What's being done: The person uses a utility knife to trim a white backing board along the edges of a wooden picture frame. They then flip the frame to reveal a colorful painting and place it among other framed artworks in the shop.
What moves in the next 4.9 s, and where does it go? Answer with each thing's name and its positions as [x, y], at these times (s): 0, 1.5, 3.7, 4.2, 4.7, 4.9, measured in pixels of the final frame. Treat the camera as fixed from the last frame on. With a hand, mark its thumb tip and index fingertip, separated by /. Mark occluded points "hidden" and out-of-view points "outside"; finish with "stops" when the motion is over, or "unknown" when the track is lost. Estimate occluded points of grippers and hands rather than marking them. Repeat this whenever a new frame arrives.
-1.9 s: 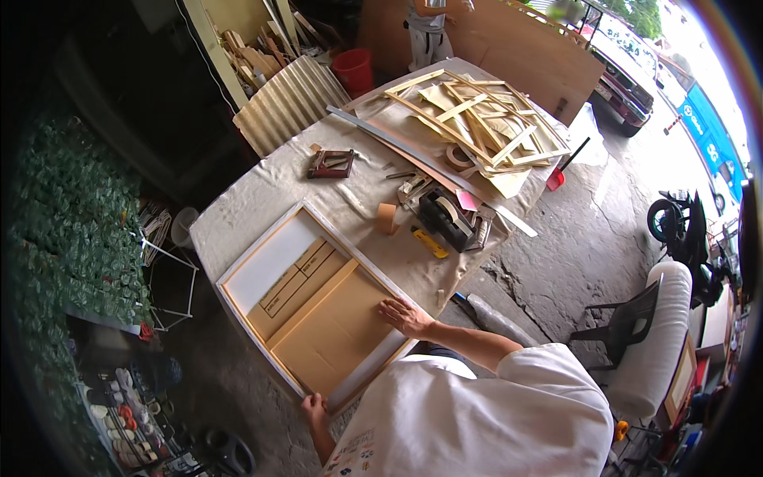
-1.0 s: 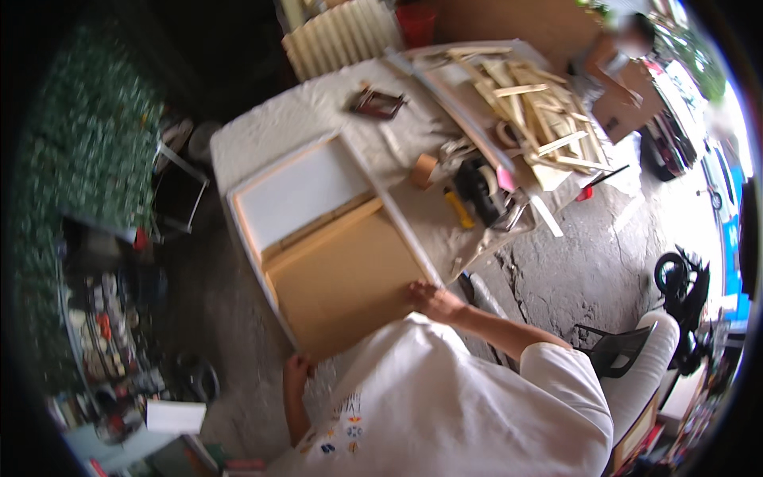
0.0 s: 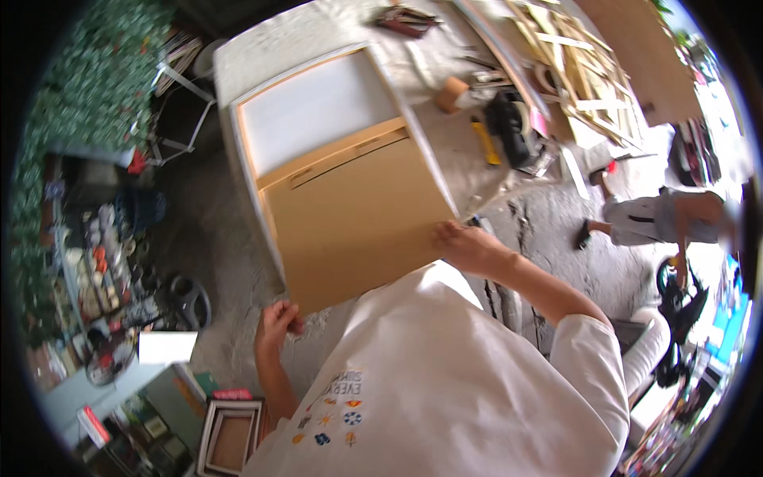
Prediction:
brown cardboard sheet: [355, 221] [572, 81] stops
white canvas on wooden frame: [336, 157] [336, 157] [302, 172] stops
long metal ruler: [531, 86] [531, 86] [365, 136] [372, 140] [369, 146] [367, 147]
left hand: [294, 305]/[297, 312] [374, 236]/[379, 242] [291, 172]/[287, 160] [347, 79]/[332, 84] [342, 72]/[330, 77] [340, 72]/[326, 77]
right hand: [446, 253]/[437, 237] [561, 161]/[570, 159] [415, 268]/[427, 269] [411, 257]/[430, 260] [424, 252]/[424, 260] [424, 251]/[423, 257]

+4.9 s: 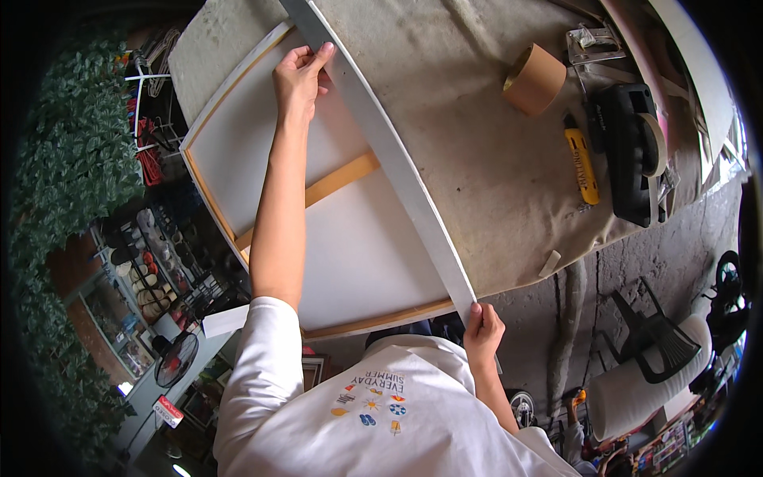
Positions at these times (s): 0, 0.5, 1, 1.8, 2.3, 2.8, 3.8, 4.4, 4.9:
long metal ruler: [398, 165] [402, 170] [399, 179] [400, 158] [410, 202] [413, 201] [438, 168] stops
yellow utility knife: [581, 162] [581, 162] [581, 162] [581, 162] [581, 162] [581, 162] [490, 221] [358, 8] [327, 11]
left hand: [332, 42]/[317, 49] [333, 43]/[317, 49] [322, 43]/[310, 48] [335, 40]/[322, 47] [408, 176]/[359, 87] [406, 168]/[374, 112] [431, 189]/[388, 114] [433, 195]/[393, 116] [433, 197]/[392, 118]
right hand: [477, 304]/[475, 309] [475, 300]/[473, 310] [475, 301]/[472, 308] [475, 301]/[472, 307] [471, 302]/[469, 306] [557, 243]/[569, 236] [499, 224]/[499, 171] [360, 18]/[373, 9] [344, 15]/[340, 12]

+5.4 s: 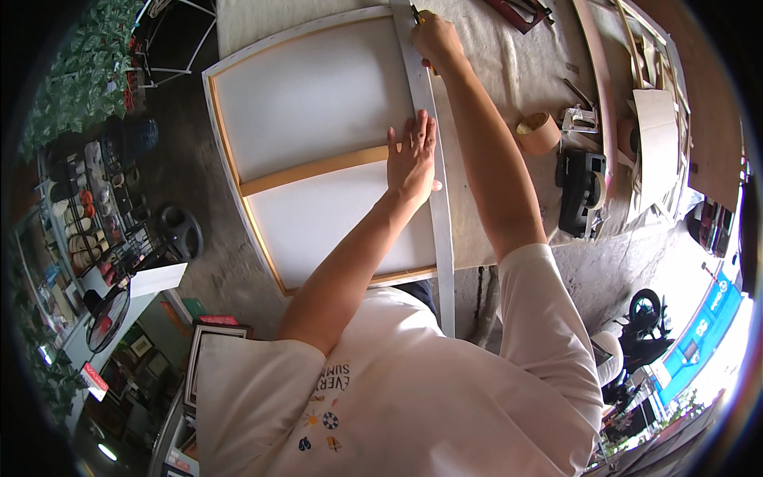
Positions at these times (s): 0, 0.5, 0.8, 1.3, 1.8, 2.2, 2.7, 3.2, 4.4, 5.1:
yellow utility knife: [420, 23] [433, 66] [438, 100] [448, 153] [454, 221] [457, 269] [488, 234] [417, 14] [435, 84] [451, 202]
right hand: [426, 31]/[416, 25] [432, 71]/[430, 65] [438, 106]/[436, 96] [445, 159]/[446, 146] [452, 226]/[455, 210] [454, 272]/[457, 257] [480, 231]/[487, 215] [417, 11]/[412, 9] [433, 90]/[432, 81] [449, 209]/[452, 192]

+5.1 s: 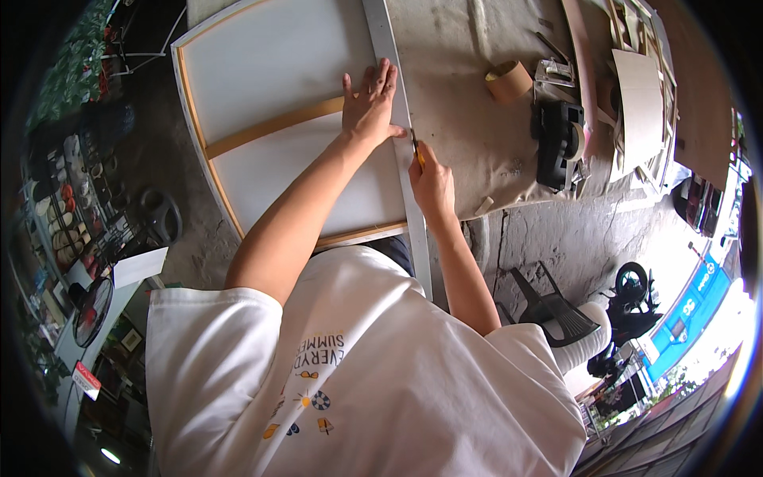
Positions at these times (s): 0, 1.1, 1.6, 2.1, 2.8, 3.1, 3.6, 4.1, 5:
white canvas on wooden frame: [296, 117] [305, 109] [266, 79] [226, 125] [256, 145] stops
long metal ruler: [398, 113] [389, 106] [471, 108] [468, 97] [367, 74] [372, 97] [374, 105] [363, 111] [375, 121]
yellow utility knife: [418, 153] [417, 249] [467, 264] [456, 266] [412, 242] [409, 244] [406, 246] [400, 242] [398, 241]
left hand: [400, 131]/[391, 67] [299, 130]/[290, 98] [255, 85]/[245, 72] [233, 118]/[217, 123] [320, 105]/[293, 74] [369, 76]/[355, 15] [373, 77]/[360, 11] unknown
right hand: [417, 161]/[420, 144] [406, 249]/[425, 241] [457, 263]/[471, 259] [446, 260]/[459, 258] [403, 244]/[417, 238] [400, 242]/[415, 235] [397, 248]/[414, 232] [393, 246]/[413, 212] [394, 244]/[413, 209]

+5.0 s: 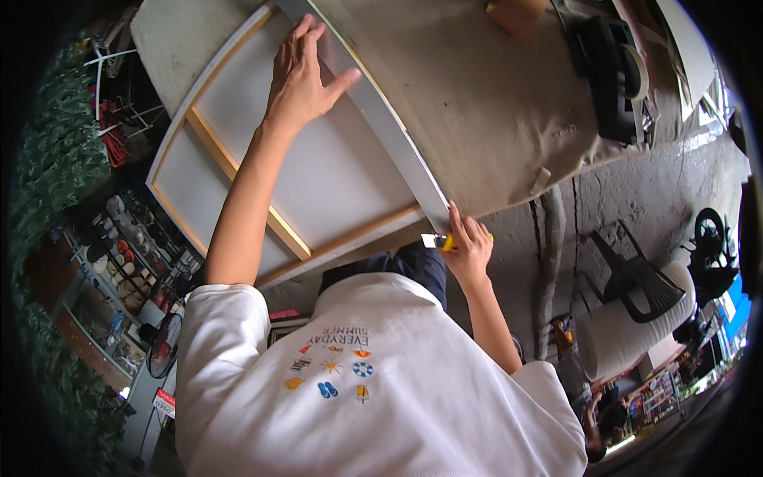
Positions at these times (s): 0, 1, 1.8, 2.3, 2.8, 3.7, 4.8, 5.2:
long metal ruler: [372, 107] [384, 101] [380, 99] [379, 96] [377, 103] [385, 101] [387, 111] [384, 103]
yellow utility knife: [444, 242] [338, 5] [447, 215] [441, 218] [464, 127] outside [387, 90] [431, 160]
left hand: [361, 83]/[317, 20] [394, 119]/[344, 50] [397, 122]/[343, 51] [395, 121]/[341, 51] [394, 124]/[341, 54] [397, 122]/[349, 52] [397, 124]/[350, 56] [397, 117]/[347, 48]
right hand: [441, 244]/[452, 200] [342, 18]/[347, 7] [432, 209]/[445, 180] [436, 217]/[442, 181] [450, 130]/[454, 103] [320, 1]/outside [388, 98]/[386, 85] [432, 166]/[429, 146]

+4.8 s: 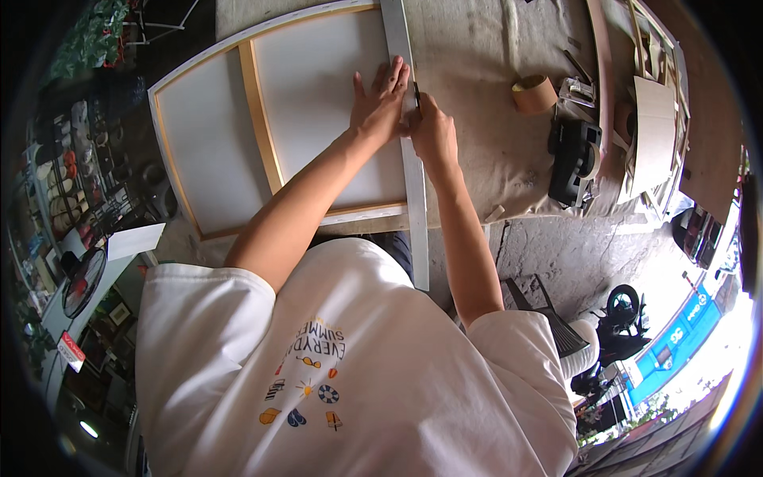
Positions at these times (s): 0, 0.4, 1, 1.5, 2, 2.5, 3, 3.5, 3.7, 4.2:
yellow utility knife: [418, 105] [426, 167] [446, 238] outside [408, 4] [412, 27] [421, 98] [427, 179] [428, 205] [419, 245]
right hand: [417, 111]/[418, 100] [425, 172]/[428, 156] [441, 232]/[449, 211] [407, 6]/[409, 6] [409, 13]/[406, 13] [410, 38]/[412, 36] [419, 108]/[420, 98] [426, 189]/[429, 175] [427, 216]/[431, 201] [409, 245]/[426, 239]

